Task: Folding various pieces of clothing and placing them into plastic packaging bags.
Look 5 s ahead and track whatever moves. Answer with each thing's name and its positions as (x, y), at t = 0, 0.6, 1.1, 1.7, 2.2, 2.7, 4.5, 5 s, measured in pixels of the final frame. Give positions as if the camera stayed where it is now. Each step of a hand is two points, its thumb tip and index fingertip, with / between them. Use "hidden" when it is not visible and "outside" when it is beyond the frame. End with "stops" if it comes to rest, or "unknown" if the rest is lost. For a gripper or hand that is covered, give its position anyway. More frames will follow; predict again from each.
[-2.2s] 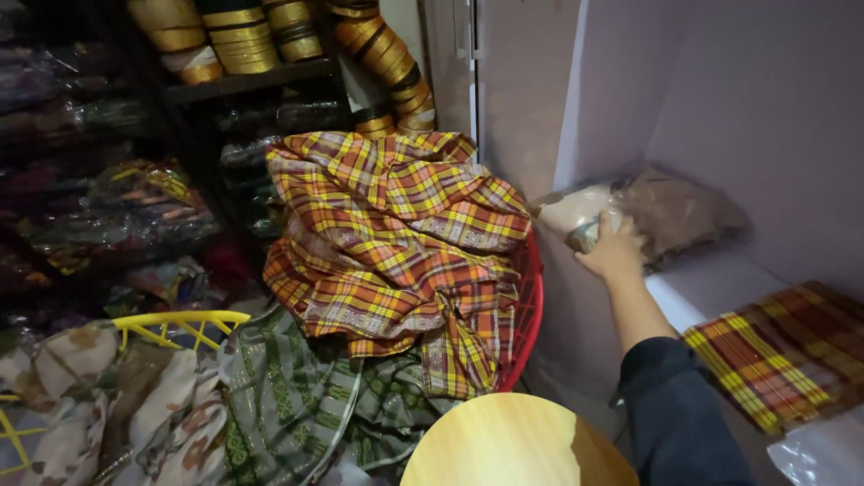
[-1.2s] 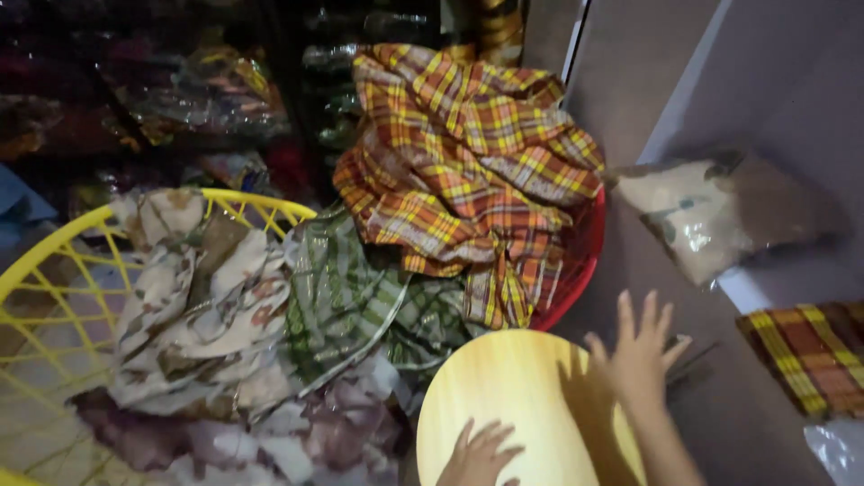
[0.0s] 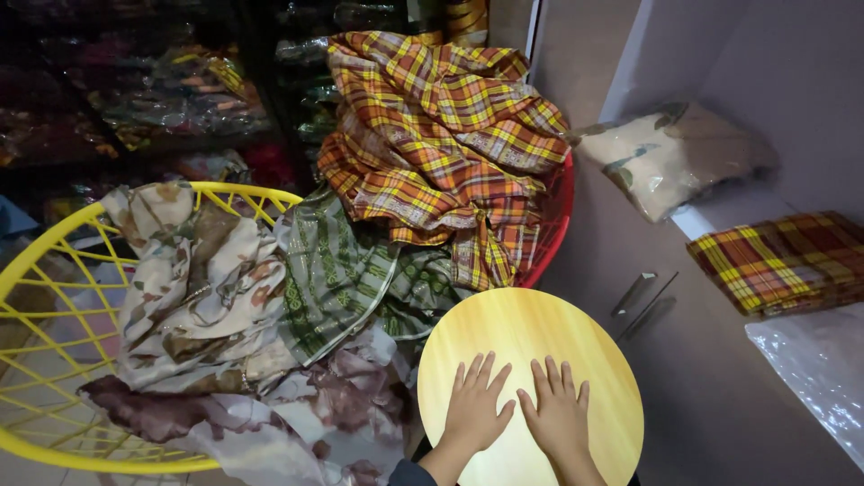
folded orange and yellow plaid cloth: (783, 262) (783, 262) (783, 262) (774, 256) (675, 272) (543, 393) (531, 222) (516, 213)
left hand: (514, 403)/(507, 364) (513, 402)/(508, 364) (511, 402)/(505, 363) (512, 403)/(507, 365) (537, 374)/(521, 323) (539, 408)/(527, 357) (512, 408)/(523, 394) unknown
right hand: (521, 393)/(537, 363) (520, 393)/(537, 363) (573, 348)/(597, 307) (726, 293)/(760, 259) (668, 329)/(677, 292) (600, 368)/(597, 340) (528, 242)/(555, 206) (517, 239)/(505, 219)

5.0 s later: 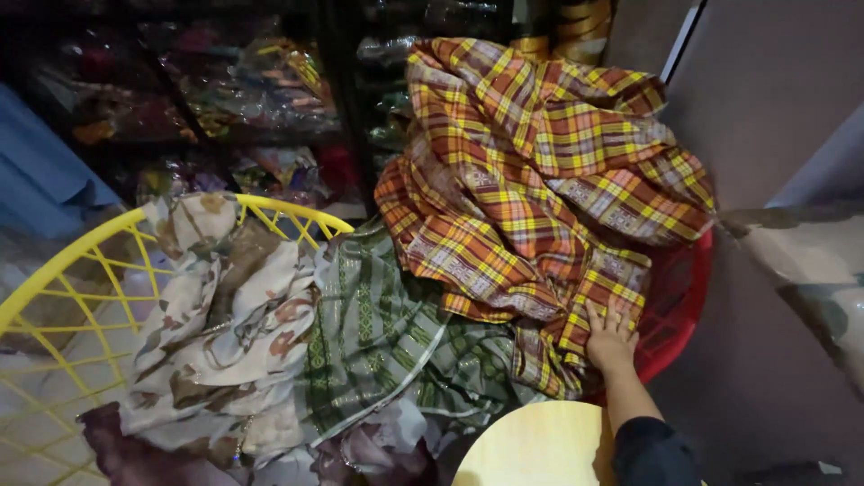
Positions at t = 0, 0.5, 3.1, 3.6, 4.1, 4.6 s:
folded orange and yellow plaid cloth: (607, 300) (609, 346) stops
mauve and grey patterned blouse: (311, 462) (311, 462) outside outside (281, 420) outside
right hand: (600, 330)/(589, 300) outside/(565, 440) outside outside outside outside

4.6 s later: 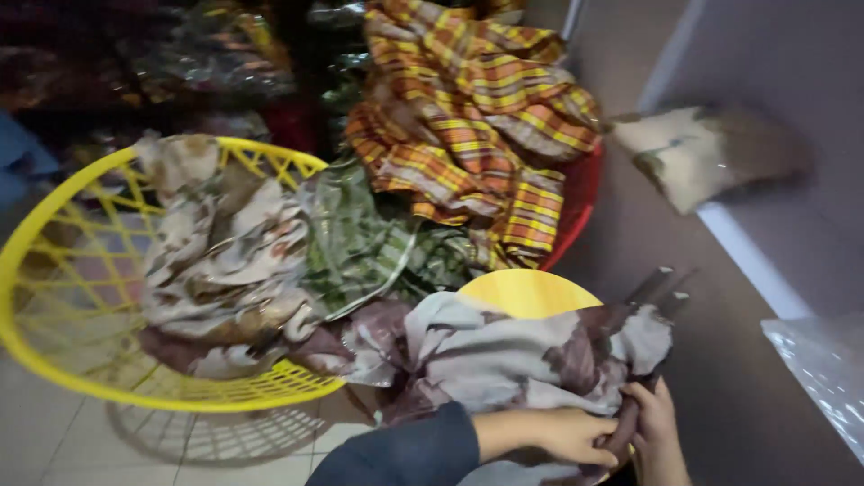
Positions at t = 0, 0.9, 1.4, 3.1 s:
mauve and grey patterned blouse: (513, 358) (575, 362) (525, 381) hidden
left hand: (613, 460)/(612, 448) (511, 296)/(501, 281) (533, 342)/(536, 330) unknown
right hand: (628, 383)/(635, 363) (764, 320)/(758, 295) (675, 361)/(663, 354) unknown

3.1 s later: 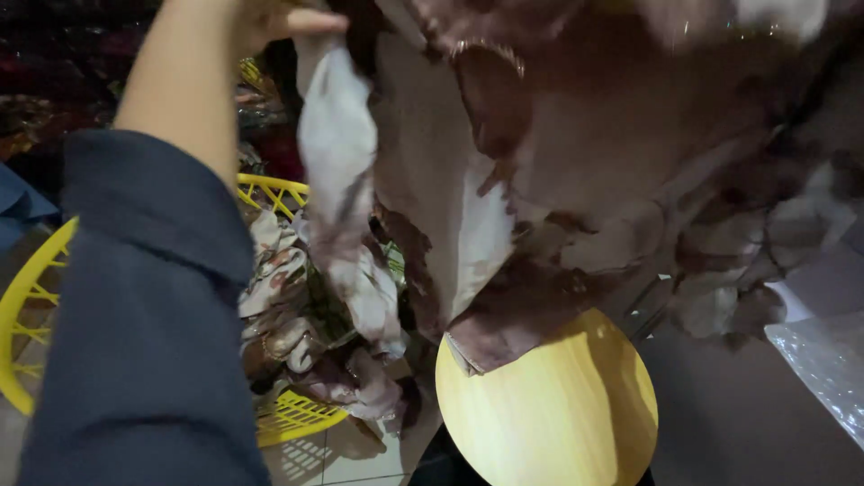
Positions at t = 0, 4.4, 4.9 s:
mauve and grey patterned blouse: hidden (532, 246) (452, 164)

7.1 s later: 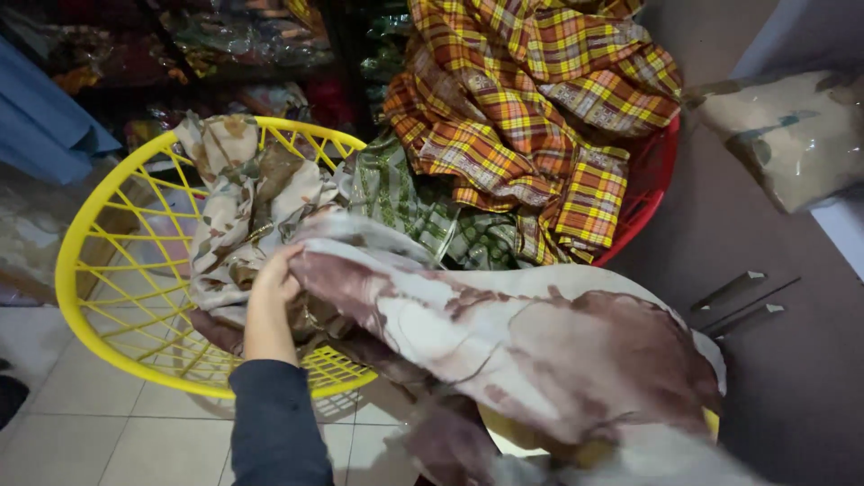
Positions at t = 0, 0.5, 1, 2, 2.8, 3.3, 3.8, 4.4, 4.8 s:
mauve and grey patterned blouse: (527, 351) (580, 160) (475, 292) (497, 301) (512, 300) (505, 310) (498, 302) (504, 304) (496, 308)
left hand: (306, 244)/(311, 237) outside (213, 279)/(207, 266) (360, 265)/(327, 233) (562, 363)/(573, 352) (561, 381)/(565, 354) (552, 379)/(568, 354) (455, 326)/(446, 324) (408, 320)/(370, 339)

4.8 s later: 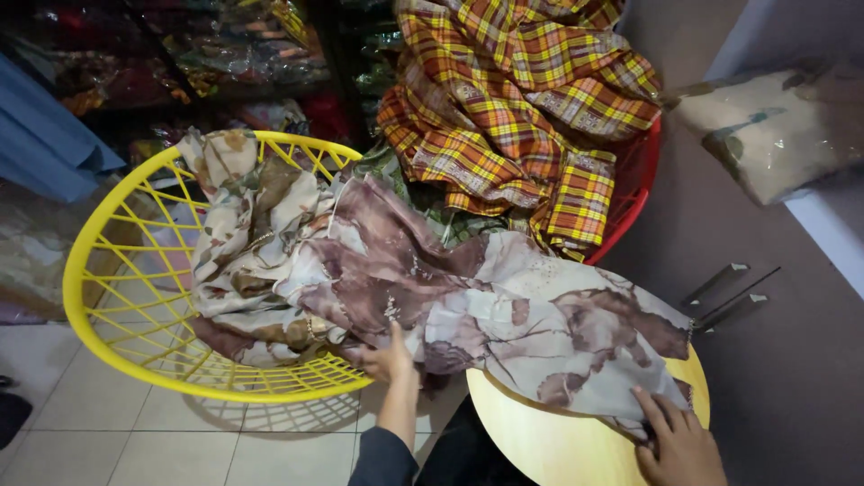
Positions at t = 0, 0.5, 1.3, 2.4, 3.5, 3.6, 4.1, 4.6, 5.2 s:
mauve and grey patterned blouse: (486, 308) (500, 334) (509, 330) (500, 315) (507, 340) (507, 336) (507, 338) (516, 332) (519, 330)
left hand: (400, 321)/(364, 340) (331, 326)/(311, 329) (396, 242)/(385, 229) (355, 198)/(353, 187) (570, 394)/(536, 342) (570, 391)/(537, 335) (565, 378)/(540, 341) (561, 366)/(561, 345) (578, 320)/(559, 305)
right hand: (644, 444)/(637, 384) (661, 469)/(649, 429) (660, 320)/(675, 300) (657, 277)/(651, 273) (635, 380)/(647, 358) (627, 373)/(639, 351) (612, 322)/(640, 338) (596, 358)/(602, 347) (566, 396)/(583, 389)

